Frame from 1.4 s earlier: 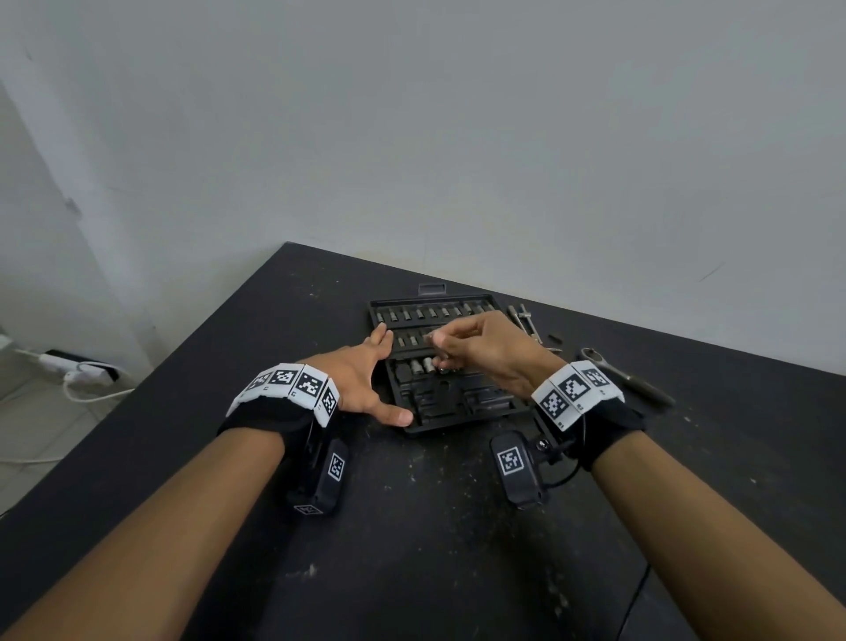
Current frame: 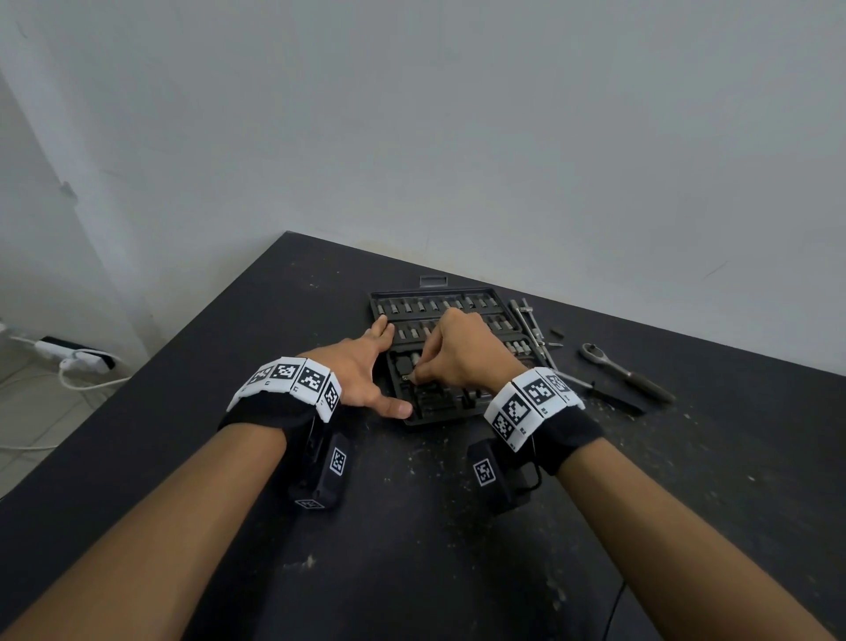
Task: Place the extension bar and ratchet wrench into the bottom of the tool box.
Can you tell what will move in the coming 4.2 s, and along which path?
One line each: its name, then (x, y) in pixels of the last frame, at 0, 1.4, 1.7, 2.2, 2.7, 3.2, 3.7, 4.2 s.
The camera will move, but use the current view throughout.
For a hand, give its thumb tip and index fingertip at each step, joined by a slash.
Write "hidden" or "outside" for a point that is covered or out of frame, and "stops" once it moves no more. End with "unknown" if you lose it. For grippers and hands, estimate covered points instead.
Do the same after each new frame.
small L-shaped hex keys: hidden (522, 309) (411, 351) (400, 350) (402, 359) stops
right hand: (414, 376)/(423, 370) (523, 321)/(523, 319) (421, 361)/(415, 354) (408, 361)/(405, 355) (409, 361)/(402, 357) (441, 348)/(407, 346) (544, 326)/(545, 330) (530, 327)/(551, 331)

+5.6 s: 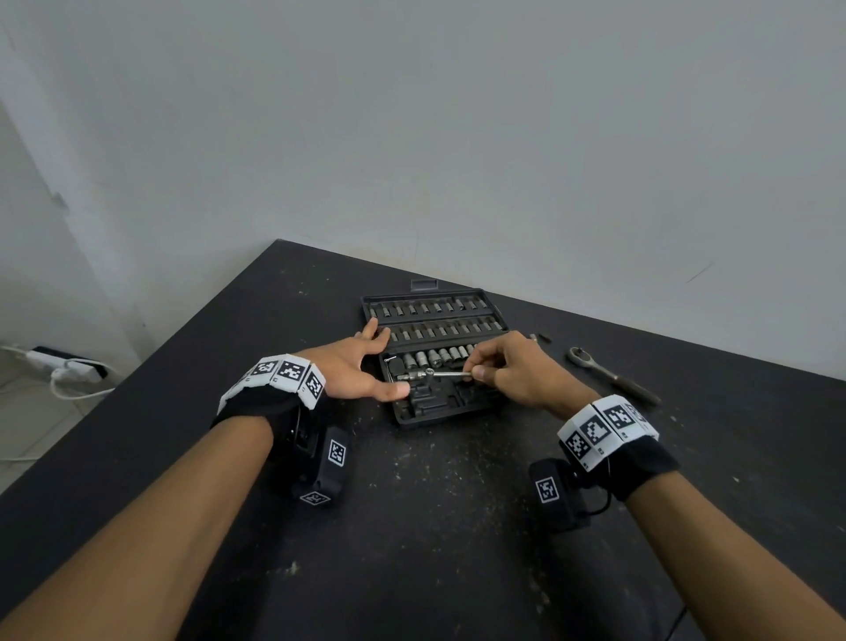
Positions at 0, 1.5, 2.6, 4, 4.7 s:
sliding T-handle bar: (442, 374) (495, 392) (504, 393) (513, 391) (513, 391)
chrome extension bar: hidden hidden hidden (543, 357) (528, 323)
left hand: (409, 392)/(394, 328) (463, 392)/(470, 389) (483, 399)/(452, 389) (485, 389)/(451, 391) (401, 341)/(391, 322)
right hand: (478, 370)/(466, 377) (508, 376)/(510, 387) (504, 384)/(529, 380) (578, 357)/(573, 360) (548, 338)/(540, 341)

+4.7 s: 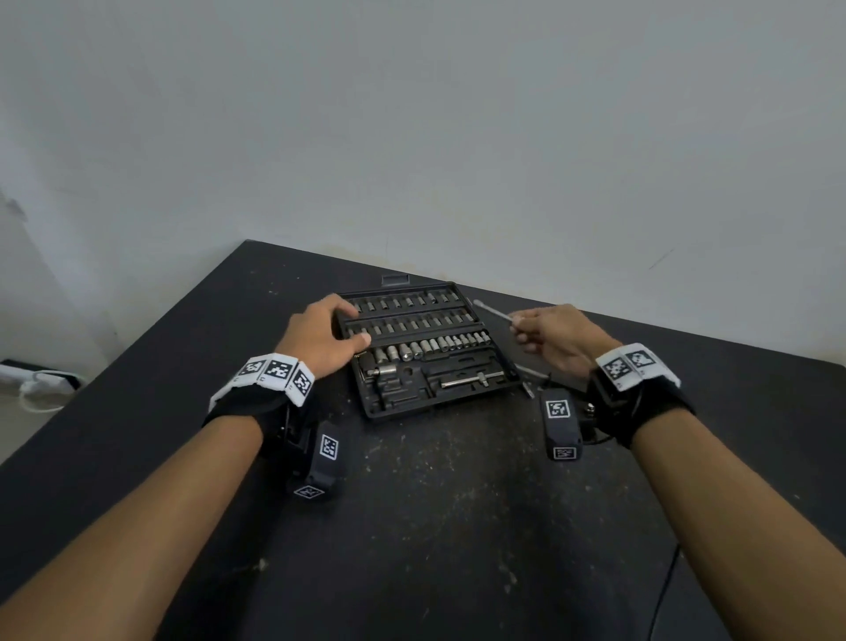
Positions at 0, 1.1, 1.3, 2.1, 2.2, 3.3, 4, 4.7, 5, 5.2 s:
chrome extension bar: (497, 313) (383, 390) (384, 394) (404, 390) stops
ratchet wrench: hidden (572, 359) (572, 359) (556, 350) (554, 349) (424, 359) stops
small dark bit adapter: (514, 328) (514, 328) (514, 328) (514, 328) (514, 328) (514, 328) hidden hidden (501, 354) (509, 374)
left hand: (370, 335)/(359, 317) (363, 390)/(365, 317) (370, 394)/(367, 316) (370, 395)/(360, 313) (369, 393)/(344, 305) (370, 391)/(336, 309) stops
right hand: (516, 327)/(508, 330) (405, 386)/(383, 384) (401, 389)/(382, 389) (545, 333)/(536, 316) (557, 348)/(559, 333) (437, 364)/(430, 357) (497, 309)/(485, 301) (518, 325)/(515, 330) (510, 354)/(502, 355) (513, 376)/(512, 373)

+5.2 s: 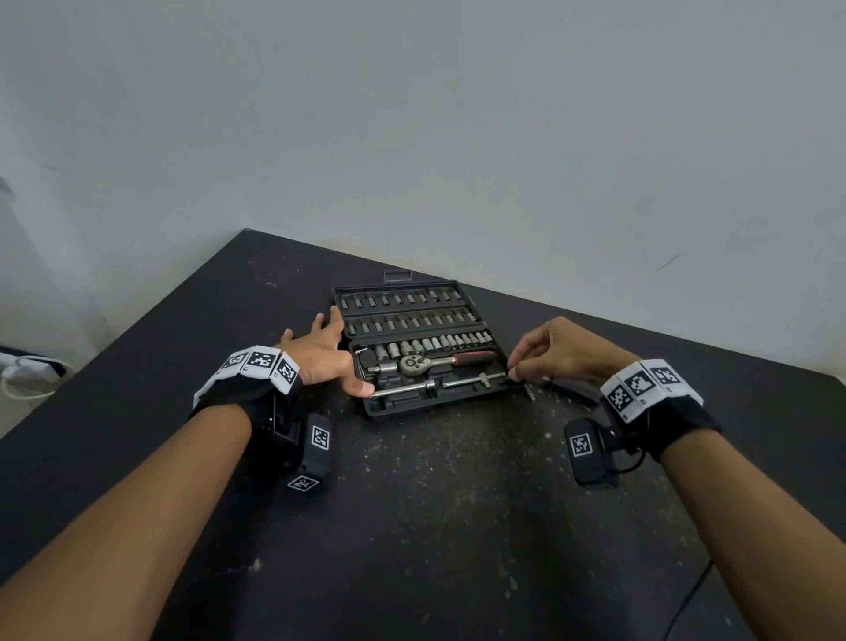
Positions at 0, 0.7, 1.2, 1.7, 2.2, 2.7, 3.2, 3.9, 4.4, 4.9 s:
black plastic tool box: (422, 346) (422, 346) (422, 346) (422, 346) (422, 346) (422, 346) (422, 346) (395, 342) stops
black-handled socket driver: (568, 389) hidden hidden (562, 387) (493, 353) (473, 364) (434, 369) stops
long flexible extension bar: hidden hidden hidden hidden hidden hidden hidden (482, 326) (491, 310) (517, 271)
left hand: (369, 388)/(337, 308) (366, 389)/(337, 309) (366, 389)/(334, 308) (366, 389)/(336, 309) (367, 388)/(336, 310) (369, 390)/(337, 309) (368, 389)/(334, 309) (328, 371)/(312, 301) (324, 385)/(318, 304) (325, 384)/(319, 301)
right hand: (515, 378)/(514, 375) (510, 382)/(514, 376) (513, 371)/(528, 369) (546, 391)/(550, 381) (507, 361)/(487, 346) (483, 366)/(464, 363) (511, 339)/(483, 332) (502, 341)/(510, 331) (515, 321)/(517, 340) (548, 245)/(532, 255)

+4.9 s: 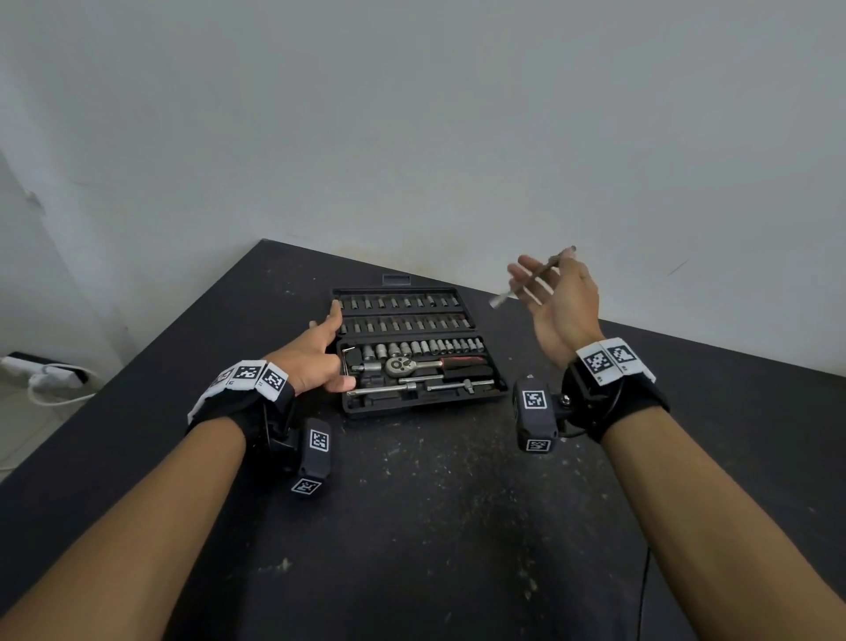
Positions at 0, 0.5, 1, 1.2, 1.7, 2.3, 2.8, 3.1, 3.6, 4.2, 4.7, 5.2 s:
black plastic tool box: (414, 346) (414, 346) (414, 346) (414, 346) (414, 346) (414, 346) (414, 346) (414, 346) (414, 346) (414, 346) (433, 349) (465, 368)
long flexible extension bar: (531, 278) (394, 390) (388, 402) (397, 401) (414, 401) stops
short chrome extension bar: (543, 392) (543, 392) (543, 392) (543, 392) (543, 392) (545, 384) (392, 370) (377, 375) (376, 380) (445, 431) stops
left hand: (344, 390)/(337, 309) (345, 387)/(335, 310) (346, 387)/(337, 309) (345, 387)/(338, 311) (344, 386)/(337, 310) (357, 387)/(346, 306) (353, 368)/(349, 316) (354, 368)/(349, 316) (354, 369)/(348, 317) (349, 370)/(342, 320) (347, 369)/(347, 319) (362, 380)/(369, 326)
right hand: (563, 252)/(546, 262) (412, 386)/(389, 383) (400, 391)/(379, 392) (424, 378)/(386, 385) (516, 322)/(485, 308) (530, 361)/(531, 353) (400, 371)/(408, 364) (383, 375)/(389, 367) (385, 377)/(388, 371) (442, 329)/(430, 285) (514, 329)/(491, 344) (528, 363)/(520, 365)

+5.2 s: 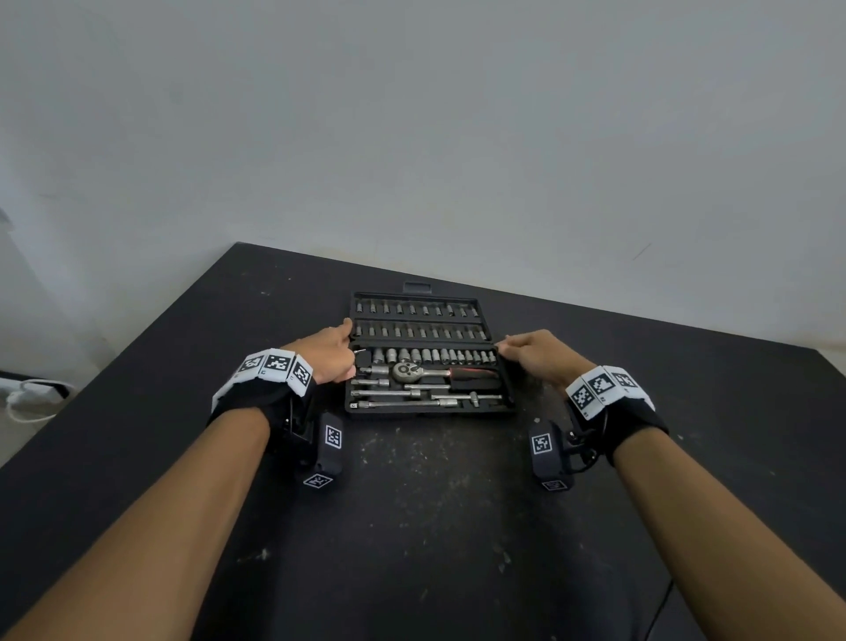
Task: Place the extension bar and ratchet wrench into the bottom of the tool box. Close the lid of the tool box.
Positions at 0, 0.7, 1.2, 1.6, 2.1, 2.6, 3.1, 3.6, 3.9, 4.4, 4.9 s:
black plastic tool box: (426, 353) (492, 405) (501, 395) (496, 390) (508, 396) (507, 441) (486, 448) (479, 448) (479, 448) (493, 372) (502, 305)
left hand: (337, 374)/(343, 322) (389, 401)/(411, 356) (387, 405)/(412, 347) (392, 405)/(412, 339) (424, 276)/(424, 299) (440, 360)/(445, 356) (431, 437)/(444, 371) (429, 435)/(444, 363) (430, 436)/(444, 364) (404, 373)/(396, 335) (405, 376)/(402, 324)
right hand: (499, 348)/(493, 351) (560, 374)/(551, 382) (574, 318)/(540, 330) (558, 304)/(546, 310) (560, 298)/(546, 316) (538, 390)/(515, 368) (491, 472)/(484, 388) (483, 476)/(463, 381) (478, 472)/(459, 381) (496, 406)/(477, 336) (507, 338)/(492, 296)

